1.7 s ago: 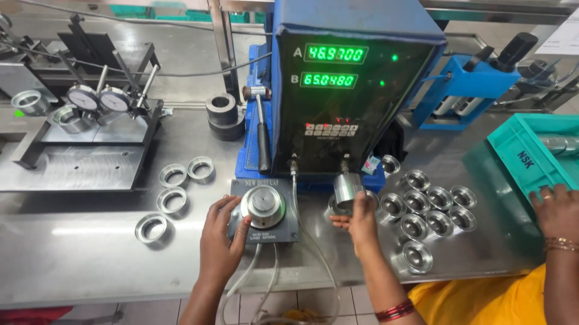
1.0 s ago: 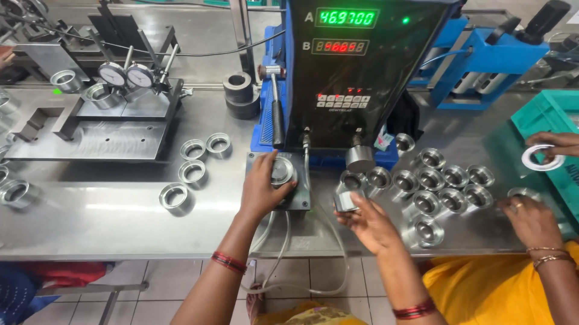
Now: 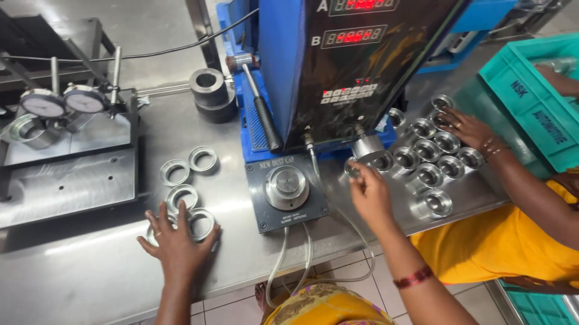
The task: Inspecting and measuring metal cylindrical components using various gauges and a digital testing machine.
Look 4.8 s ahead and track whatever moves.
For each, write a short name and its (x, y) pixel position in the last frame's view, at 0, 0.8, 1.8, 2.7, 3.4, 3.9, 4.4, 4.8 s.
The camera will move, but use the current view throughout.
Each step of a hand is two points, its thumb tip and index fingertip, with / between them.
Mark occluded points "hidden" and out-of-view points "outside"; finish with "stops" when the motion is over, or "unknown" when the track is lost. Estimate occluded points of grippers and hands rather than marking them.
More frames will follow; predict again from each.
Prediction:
steel dust cap: (199, 224) (189, 225) (189, 225) (189, 225) (189, 225) (189, 225) (160, 243) (84, 259)
steel dust cap: (287, 182) (287, 182) (287, 182) (287, 182) (276, 182) (221, 200) (194, 202) (139, 253)
steel dust cap: (356, 168) (379, 204) (372, 168) (365, 164) (337, 194) (284, 191) stops
steel dust cap: (381, 162) (381, 162) (381, 162) (381, 162) (381, 162) (381, 162) (382, 169) (376, 194)
steel dust cap: (203, 160) (203, 160) (203, 160) (203, 160) (203, 160) (203, 160) (187, 176) (168, 191)
steel dust cap: (175, 172) (175, 172) (175, 172) (175, 172) (175, 172) (175, 172) (155, 181) (95, 226)
steel dust cap: (182, 199) (182, 199) (182, 199) (182, 199) (182, 199) (182, 199) (158, 208) (133, 221)
steel dust cap: (160, 232) (160, 232) (160, 232) (160, 232) (160, 232) (160, 232) (135, 241) hidden
left hand: (219, 230)/(181, 203) (227, 214)/(215, 197) (225, 217)/(220, 206) (245, 206)/(239, 189) (293, 202)/(272, 155) (239, 210)/(215, 180) (209, 208)/(184, 184) (198, 212)/(189, 193)
right hand: (344, 184)/(345, 165) (367, 209)/(390, 186) (354, 170)/(381, 160) (379, 162)/(377, 161) (330, 214)/(335, 173) (282, 212)/(290, 169) (376, 191)/(387, 176) (366, 203)/(386, 183)

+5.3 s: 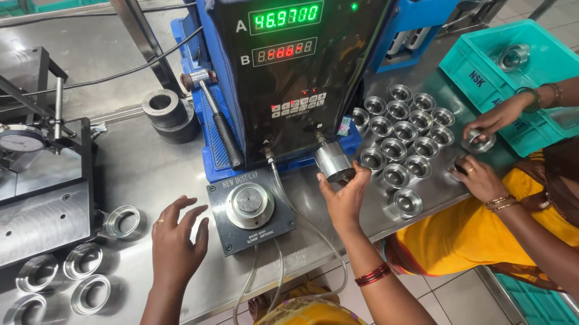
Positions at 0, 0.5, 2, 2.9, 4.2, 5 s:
steel dust cap: (249, 201) (249, 201) (249, 201) (249, 201) (249, 201) (116, 265)
steel dust cap: (337, 169) (327, 166) (245, 207) (245, 207) (234, 191) (150, 260)
steel dust cap: (371, 160) (371, 160) (357, 164) (332, 172) (293, 191) (245, 203)
steel dust cap: hidden hidden hidden hidden (385, 210) (376, 192)
left hand: (205, 222)/(204, 209) (239, 217)/(217, 190) (168, 256)/(164, 234) (179, 244)/(180, 226) (247, 213)/(217, 167) (171, 261)/(140, 248)
right hand: (316, 176)/(352, 161) (326, 168)/(353, 150) (348, 184)/(356, 170) (313, 179)/(347, 163) (289, 211)/(294, 175) (352, 196)/(380, 176)

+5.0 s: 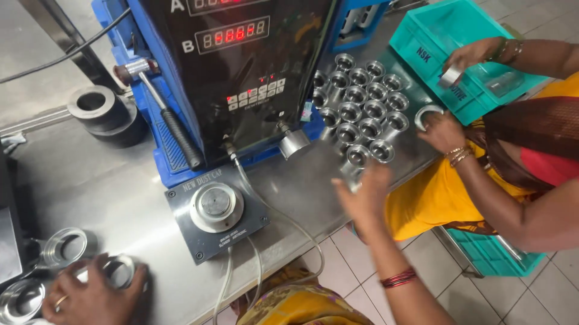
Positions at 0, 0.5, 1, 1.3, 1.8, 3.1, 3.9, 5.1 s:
steel dust cap: (77, 282) (59, 319) stops
steel dust cap: (118, 271) (105, 275) (91, 280) stops
steel dust cap: (215, 202) (215, 202) (215, 202) (215, 202) (217, 213) (122, 233) stops
steel dust cap: (355, 178) (327, 172) (311, 157) (308, 157) (306, 158) (220, 210) stops
steel dust cap: hidden hidden hidden hidden (364, 167) (359, 178) (311, 168) (310, 165)
left hand: (142, 269)/(103, 260) (135, 253)/(113, 240) (126, 260)/(118, 250) (149, 240)/(138, 226) (223, 236)/(175, 197) (154, 233)/(117, 213) (169, 239)/(141, 219) (297, 219)/(295, 195)
right hand: (331, 183)/(359, 161) (313, 183)/(339, 161) (295, 169)/(326, 152) (319, 160)/(311, 157) (300, 162)/(313, 149) (348, 188)/(366, 169) (294, 177)/(327, 159) (292, 171)/(322, 147)

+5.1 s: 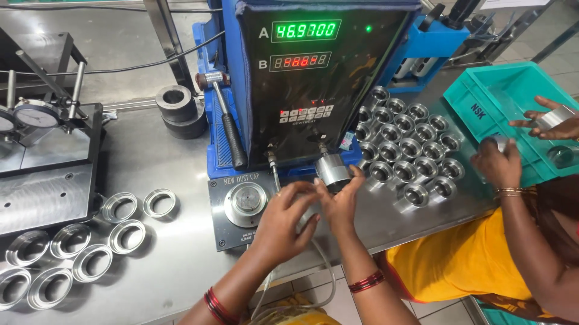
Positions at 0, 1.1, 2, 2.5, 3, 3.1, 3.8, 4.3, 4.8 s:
steel dust cap: (50, 288) (50, 288) (50, 288) (50, 288) (50, 288) (50, 288) (20, 324) (16, 320) (16, 320)
steel dust cap: (92, 263) (92, 263) (92, 263) (92, 263) (92, 263) (92, 263) (53, 283) (35, 279) (24, 280)
steel dust cap: (128, 237) (128, 237) (128, 237) (128, 237) (128, 237) (119, 247) (91, 246) (76, 247) (71, 246)
steel dust cap: (160, 203) (160, 203) (160, 203) (160, 203) (160, 203) (160, 203) (136, 233) (125, 239) (117, 240)
steel dust cap: (247, 200) (247, 200) (242, 205) (236, 197) (172, 260) (162, 257) (120, 267) (97, 273) (88, 275)
steel dust cap: (335, 176) (331, 177) (333, 183) (312, 211) (240, 206) (236, 208) (240, 201) (245, 202) (244, 205)
steel dust cap: (119, 208) (119, 208) (119, 208) (119, 208) (119, 208) (119, 208) (112, 213) (103, 213) (103, 213)
steel dust cap: (28, 247) (28, 247) (28, 247) (28, 247) (28, 247) (28, 247) (28, 247) outside outside
steel dust cap: (71, 241) (71, 241) (71, 241) (71, 241) (71, 241) (71, 241) (57, 245) (45, 241) (33, 243)
left hand: (314, 218)/(317, 195) (224, 229)/(224, 215) (253, 226)/(233, 180) (256, 216)/(225, 167) (193, 261)/(159, 235) (187, 256)/(154, 228) (151, 261)/(129, 242) (147, 254)/(128, 239) (225, 209)/(217, 198)
right hand: (317, 180)/(349, 164) (343, 172)/(338, 175) (324, 181)/(339, 173) (314, 225)/(315, 190) (236, 225)/(243, 183) (233, 225)/(241, 183) (233, 221)/(245, 180) (240, 220)/(241, 180) (236, 223)/(239, 181)

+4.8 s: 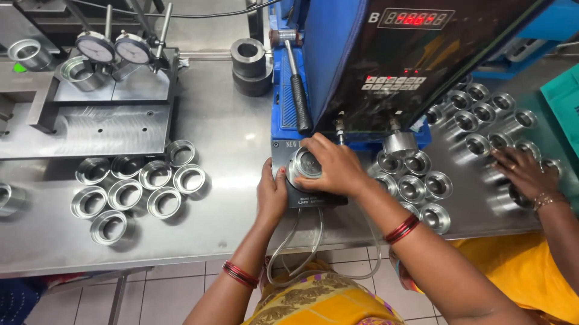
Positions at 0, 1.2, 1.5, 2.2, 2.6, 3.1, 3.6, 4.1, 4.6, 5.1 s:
steel dust cap: (308, 165) (313, 163) (313, 163) (313, 163) (313, 163) (309, 158) (242, 175) (215, 159) (213, 164) (213, 164)
steel dust cap: hidden (433, 191) (400, 156) (397, 153) (400, 154) (389, 186) (314, 161) stops
steel dust cap: hidden (406, 214) (406, 214) (406, 214) (406, 214) (406, 214) (406, 214) (401, 210) (408, 154) (401, 156)
left hand: (281, 169)/(273, 157) (269, 169)/(264, 159) (270, 169)/(265, 159) (274, 168)/(270, 156) (282, 170)/(265, 147) (320, 180)/(302, 126) (260, 183)/(231, 155) (239, 174)/(249, 146) (242, 177)/(252, 156) (260, 173)/(263, 160)
right hand: (295, 182)/(303, 143) (417, 201)/(438, 179) (376, 162)/(419, 155) (411, 155)/(400, 155) (416, 157)/(409, 159) (395, 188)/(392, 173) (300, 180)/(314, 140) (386, 216)/(416, 201) (386, 157)/(427, 152) (401, 161)/(424, 148)

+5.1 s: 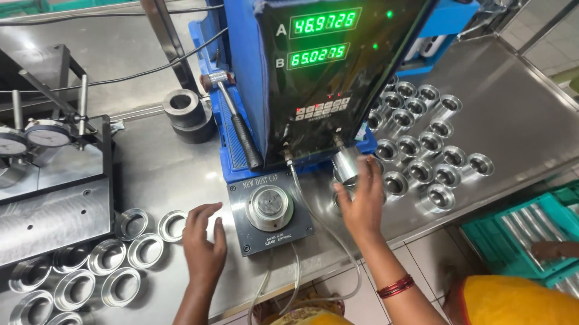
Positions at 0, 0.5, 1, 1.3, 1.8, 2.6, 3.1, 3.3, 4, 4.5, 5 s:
steel dust cap: (269, 204) (266, 200) (229, 187) (201, 258) (175, 259) (163, 262) stops
steel dust cap: (349, 169) (353, 169) (284, 193) (262, 203) (266, 199) (266, 199) (266, 199) (266, 199) (267, 199) (212, 206) (206, 242)
steel dust cap: (368, 191) (368, 191) (368, 191) (368, 191) (368, 188) (357, 186) (356, 164) (350, 166) (354, 186) (272, 197) (270, 203)
left hand: (218, 221)/(218, 207) (270, 209)/(248, 178) (257, 205)/(219, 160) (223, 261)/(189, 233) (206, 256)/(206, 238) (215, 236)/(218, 223) (209, 238)/(212, 227) (210, 236)/(210, 222) (272, 220)/(251, 174) (228, 220)/(194, 183) (220, 250)/(197, 222)
right hand: (348, 176)/(367, 157) (353, 172)/(356, 166) (274, 219)/(281, 167) (253, 225)/(251, 182) (333, 203)/(341, 176) (343, 199)/(360, 182) (344, 173)/(372, 164) (368, 165)/(350, 169) (359, 180)/(355, 175) (256, 222)/(260, 175) (334, 196)/(343, 179)

